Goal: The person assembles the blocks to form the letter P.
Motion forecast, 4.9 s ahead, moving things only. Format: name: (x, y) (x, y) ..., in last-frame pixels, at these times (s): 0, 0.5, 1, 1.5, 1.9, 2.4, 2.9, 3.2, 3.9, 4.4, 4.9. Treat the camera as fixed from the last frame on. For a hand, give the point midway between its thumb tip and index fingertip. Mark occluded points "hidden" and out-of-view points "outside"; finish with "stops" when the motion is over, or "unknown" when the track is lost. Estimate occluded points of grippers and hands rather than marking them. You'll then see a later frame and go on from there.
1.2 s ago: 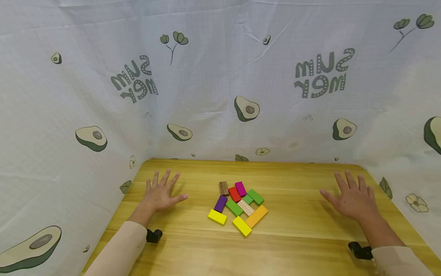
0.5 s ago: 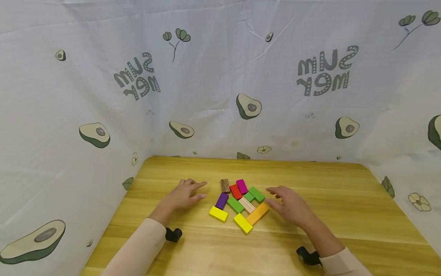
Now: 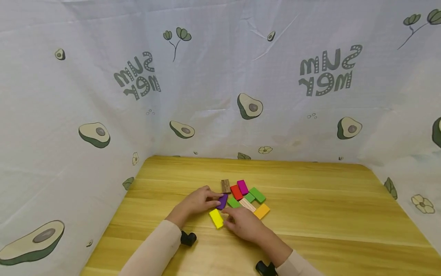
purple block: (223, 202) (216, 195) (213, 190) (213, 190) (213, 190) (213, 190) (213, 186) (212, 184) stops
yellow block: (216, 219) (214, 217) (211, 205) (210, 205) (210, 205) (211, 205) (209, 201) (209, 199) stops
green block: (234, 202) (234, 202) (234, 202) (234, 202) (234, 202) (234, 202) (234, 202) (234, 205) (225, 203) stops
left hand: (229, 201) (223, 195) (219, 190) (219, 190) (220, 194) (221, 194) (220, 190) (220, 188) stops
right hand: (230, 220) (224, 218) (221, 205) (220, 206) (220, 206) (221, 205) (244, 207) (245, 210) (230, 206) (248, 206) (265, 210)

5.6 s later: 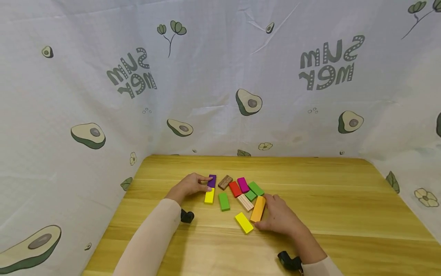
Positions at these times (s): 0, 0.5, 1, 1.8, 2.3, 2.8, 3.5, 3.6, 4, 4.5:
purple block: (212, 181) (212, 177) (212, 177) (212, 177) (212, 175) (213, 173) (212, 170) stops
yellow block: (209, 195) (211, 192) (211, 191) (211, 191) (211, 188) (211, 186) (211, 183) stops
green block: (224, 202) (224, 202) (224, 202) (224, 202) (224, 202) (225, 201) (209, 224) stops
long orange block: (258, 209) (206, 220) (211, 210) (211, 209) (210, 209) (209, 205) (209, 200) stops
right hand: (265, 213) (218, 223) (221, 212) (219, 212) (219, 213) (230, 204) (215, 230) (215, 228) (214, 222) (215, 212)

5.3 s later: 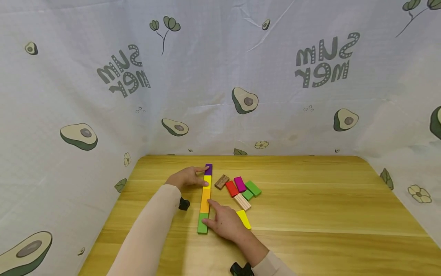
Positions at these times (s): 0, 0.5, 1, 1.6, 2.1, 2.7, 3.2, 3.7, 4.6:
yellow block: (244, 219) (244, 219) (244, 219) (244, 219) (241, 220) (238, 221) (229, 225) (204, 236) (199, 245)
right hand: (212, 212) (212, 213) (212, 213) (213, 212) (229, 214) (246, 226) (237, 230) (214, 242) (207, 228)

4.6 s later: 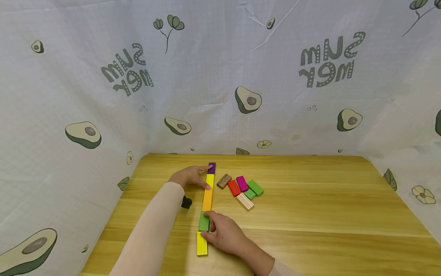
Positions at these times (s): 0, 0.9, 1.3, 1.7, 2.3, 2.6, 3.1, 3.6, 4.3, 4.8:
light wooden block: (245, 201) (245, 201) (245, 201) (245, 200) (243, 207) (236, 185) (229, 160) (222, 161) stops
right hand: (209, 227) (211, 225) (218, 217) (257, 205) (253, 213) (244, 189) (240, 163) (233, 161) stops

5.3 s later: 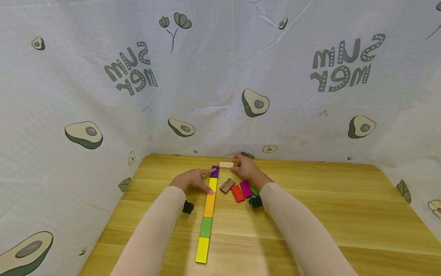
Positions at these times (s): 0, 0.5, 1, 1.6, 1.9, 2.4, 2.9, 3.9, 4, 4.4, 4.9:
brown wooden block: (227, 186) (226, 186) (234, 172) (241, 166) stops
magenta block: (246, 189) (246, 189) (246, 189) (246, 189) (246, 189) (246, 189) (246, 189) (245, 194) (245, 194) (252, 177) (252, 175)
right hand: (240, 164) (239, 185) (248, 173) (255, 167) (254, 167) (253, 167) (253, 167) (253, 196) (253, 197) (259, 182) (260, 177)

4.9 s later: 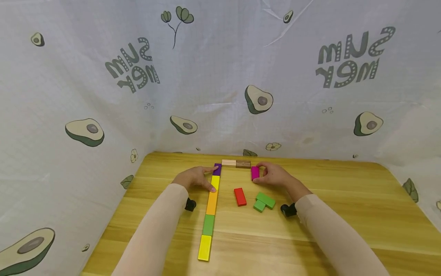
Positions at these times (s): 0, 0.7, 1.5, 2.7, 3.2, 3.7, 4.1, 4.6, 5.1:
red block: (240, 196) (240, 196) (240, 196) (226, 191) stops
small green block: (259, 205) (259, 205) (259, 205) (259, 205) (259, 205) (259, 205) (254, 204) (245, 196) (238, 190)
right hand: (263, 175) (263, 175) (254, 195) (241, 191) (279, 203) (275, 204) (265, 206) (256, 201) (248, 195)

